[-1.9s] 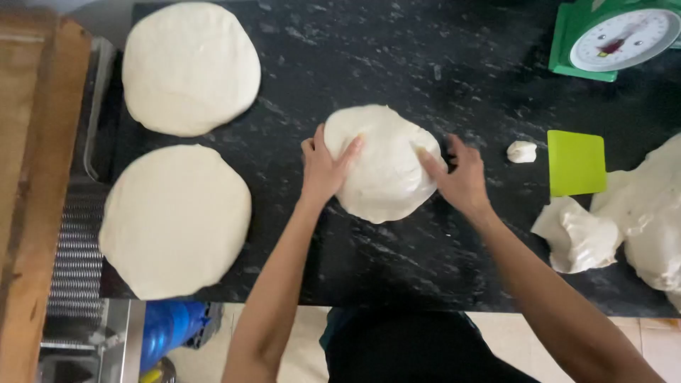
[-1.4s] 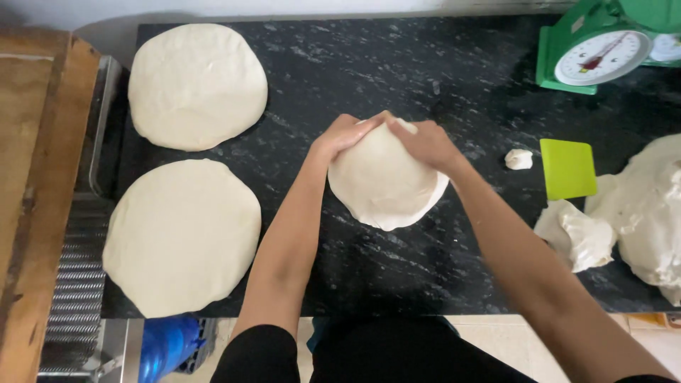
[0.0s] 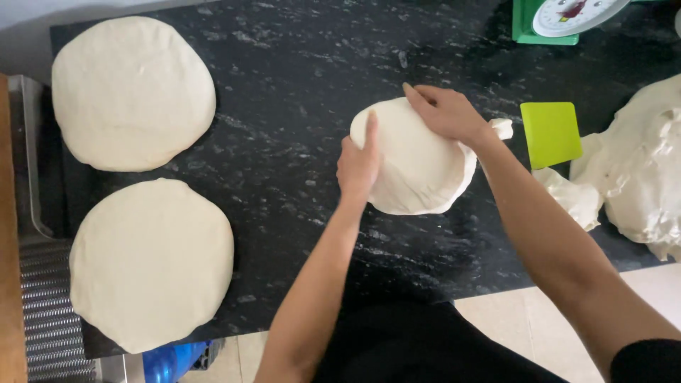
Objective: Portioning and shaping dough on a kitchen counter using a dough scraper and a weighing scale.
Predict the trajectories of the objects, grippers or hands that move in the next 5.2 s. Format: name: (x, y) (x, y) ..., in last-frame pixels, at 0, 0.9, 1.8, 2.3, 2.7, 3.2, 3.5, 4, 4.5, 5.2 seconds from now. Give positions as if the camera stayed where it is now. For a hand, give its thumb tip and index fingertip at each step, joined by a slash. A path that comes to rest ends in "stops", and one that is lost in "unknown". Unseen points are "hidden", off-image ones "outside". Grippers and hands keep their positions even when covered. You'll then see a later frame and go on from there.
smooth round of dough: (413, 157) (437, 159) (390, 155) (381, 165) (383, 167) (399, 164) (389, 181) (384, 181) (374, 174) (282, 43)
left hand: (373, 116)/(359, 138) (410, 130)/(393, 126) (340, 136)/(344, 143) (353, 94)/(342, 121) (297, 103)/(293, 105) (358, 132)/(357, 150) (348, 143)/(324, 137) (356, 132)/(342, 139) (344, 156)/(343, 166) (227, 31)/(195, 35)
right hand: (404, 91)/(410, 99) (480, 127)/(478, 128) (413, 115)/(411, 136) (364, 95)/(367, 103) (400, 108)/(404, 111) (411, 129)/(413, 121) (420, 144)/(434, 122) (387, 131)/(401, 140) (391, 150)/(401, 141) (317, 14)/outside

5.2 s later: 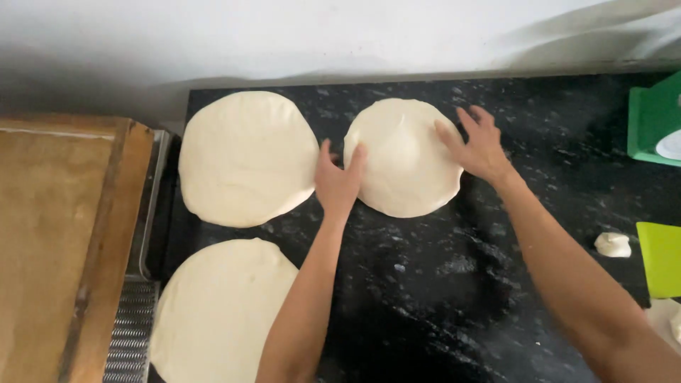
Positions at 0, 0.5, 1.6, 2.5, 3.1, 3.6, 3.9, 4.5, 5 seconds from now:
smooth round of dough: (403, 157) (424, 161) (415, 152) (420, 170) (421, 167) (405, 176) (389, 157) (399, 161) (416, 149)
left hand: (361, 148)/(328, 141) (437, 120)/(433, 96) (410, 123)/(408, 102) (387, 185)/(373, 156) (380, 173)/(353, 151) (431, 123)/(419, 89) (444, 124)/(435, 94) (414, 143)/(398, 115) (396, 139)/(385, 110)
right hand: (441, 137)/(460, 114) (383, 117)/(379, 92) (409, 136)/(422, 106) (402, 172)/(410, 138) (341, 140)/(339, 109) (373, 116)/(369, 81) (378, 123)/(377, 84) (414, 152)/(417, 122) (401, 156)/(408, 127)

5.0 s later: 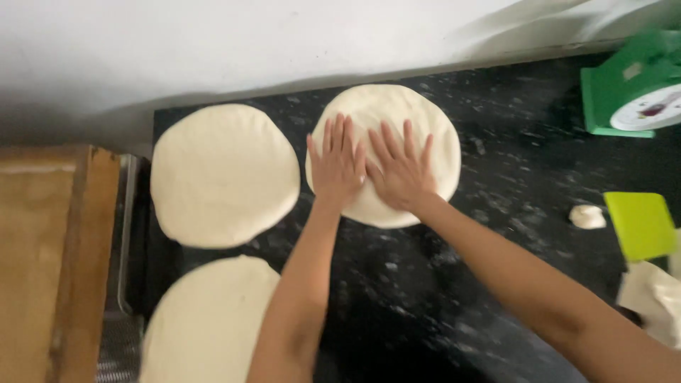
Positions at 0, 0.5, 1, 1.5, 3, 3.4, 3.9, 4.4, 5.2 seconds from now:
smooth round of dough: (383, 155) (392, 166) (384, 173) (382, 182) (363, 152) (363, 159) (350, 167) (351, 186) (309, 152)
lime green dough scraper: (641, 224) (641, 224) (641, 224) (641, 224) (641, 224) (641, 224) (641, 224) (641, 224) (605, 270)
left hand: (363, 147)/(349, 120) (353, 167)/(343, 149) (337, 167)/(320, 152) (352, 123)/(331, 112) (375, 181)/(361, 155) (377, 205)/(367, 174) (332, 200)/(312, 175) (307, 163)/(293, 134) (553, 281)/(539, 237)
right hand: (370, 164)/(373, 134) (353, 183)/(345, 151) (329, 142)/(324, 119) (350, 133)/(334, 105) (370, 170)/(359, 144) (368, 187)/(363, 162) (392, 179)/(384, 155) (312, 159)/(305, 126) (573, 257)/(624, 250)

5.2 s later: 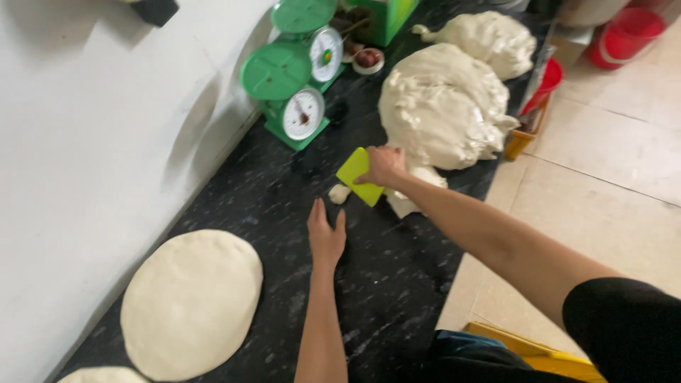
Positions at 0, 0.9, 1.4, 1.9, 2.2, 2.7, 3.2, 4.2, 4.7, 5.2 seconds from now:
lime green dough scraper: (362, 176) (435, 173) (485, 194) (493, 91) (591, 9) outside outside (567, 48) (560, 70) (523, 33)
fist-sized dough lump: (417, 189) (449, 206) (444, 210) (410, 179) (465, 45) outside (409, 41) stops
rough medium dough portion: (487, 43) (487, 43) (487, 43) (487, 43) (487, 43) (487, 43) (487, 43) (549, 54) (546, 46) (514, 62)
small curled dough scrap: (424, 33) (424, 33) (424, 33) (424, 33) (424, 33) (426, 34) (428, 35) (413, 48) (402, 57) (402, 57)
left hand: (343, 211)/(321, 199) (463, 187)/(428, 181) (459, 194)/(426, 186) (423, 147)/(410, 153) outside/(458, 10) outside outside (565, 69)/(555, 95) (575, 46)/(559, 76) (516, 44)/(495, 68)
right hand: (357, 184)/(370, 154) (436, 182)/(435, 171) (477, 199)/(489, 185) (484, 96)/(479, 106) (580, 9)/(577, 23) outside outside (526, 64)/(526, 74) (526, 80)/(519, 91) (483, 50)/(472, 51)

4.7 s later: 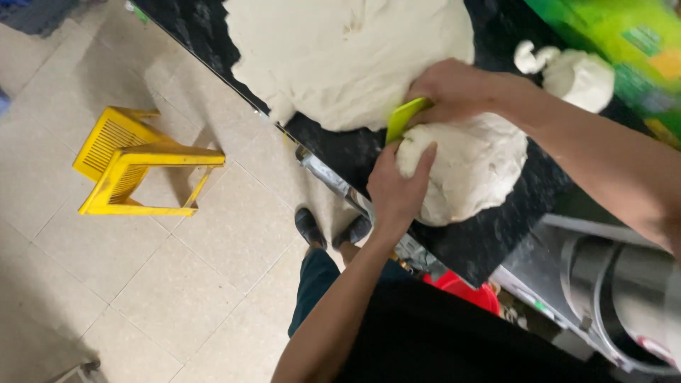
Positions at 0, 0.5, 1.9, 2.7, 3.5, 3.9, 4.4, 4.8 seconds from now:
lime green dough scraper: (404, 118) (476, 28) hidden outside (481, 132) (455, 192) (386, 94) outside
rough medium dough portion: (463, 167) (458, 128) (428, 184) outside outside outside outside outside
left hand: (432, 152)/(403, 147) (481, 93)/(456, 63) (402, 164)/(384, 156) outside outside outside outside outside
right hand: (421, 119)/(410, 107) (493, 31)/(499, 17) (460, 178)/(462, 165) outside (496, 85)/(515, 93) (453, 162)/(463, 188) (380, 23)/(384, 37) outside

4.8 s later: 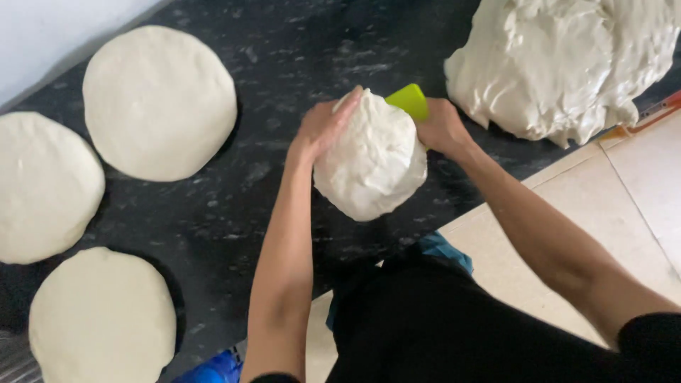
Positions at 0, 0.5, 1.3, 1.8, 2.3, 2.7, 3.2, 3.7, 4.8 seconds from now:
lime green dough scraper: (409, 104) (411, 86) (419, 74) (419, 74) (419, 74) (419, 74) (419, 74) (419, 74) outside
rough medium dough portion: (370, 155) (347, 182) (365, 187) (362, 173) (382, 134) outside outside outside outside
left hand: (364, 100)/(357, 118) (326, 124)/(325, 134) (323, 155)/(320, 169) (318, 203)/(297, 199) (352, 115)/(350, 117) outside outside outside outside
right hand: (414, 137)/(416, 123) (396, 78)/(408, 41) (331, 140)/(331, 140) (411, 157)/(407, 102) (402, 101)/(402, 68) outside outside outside outside

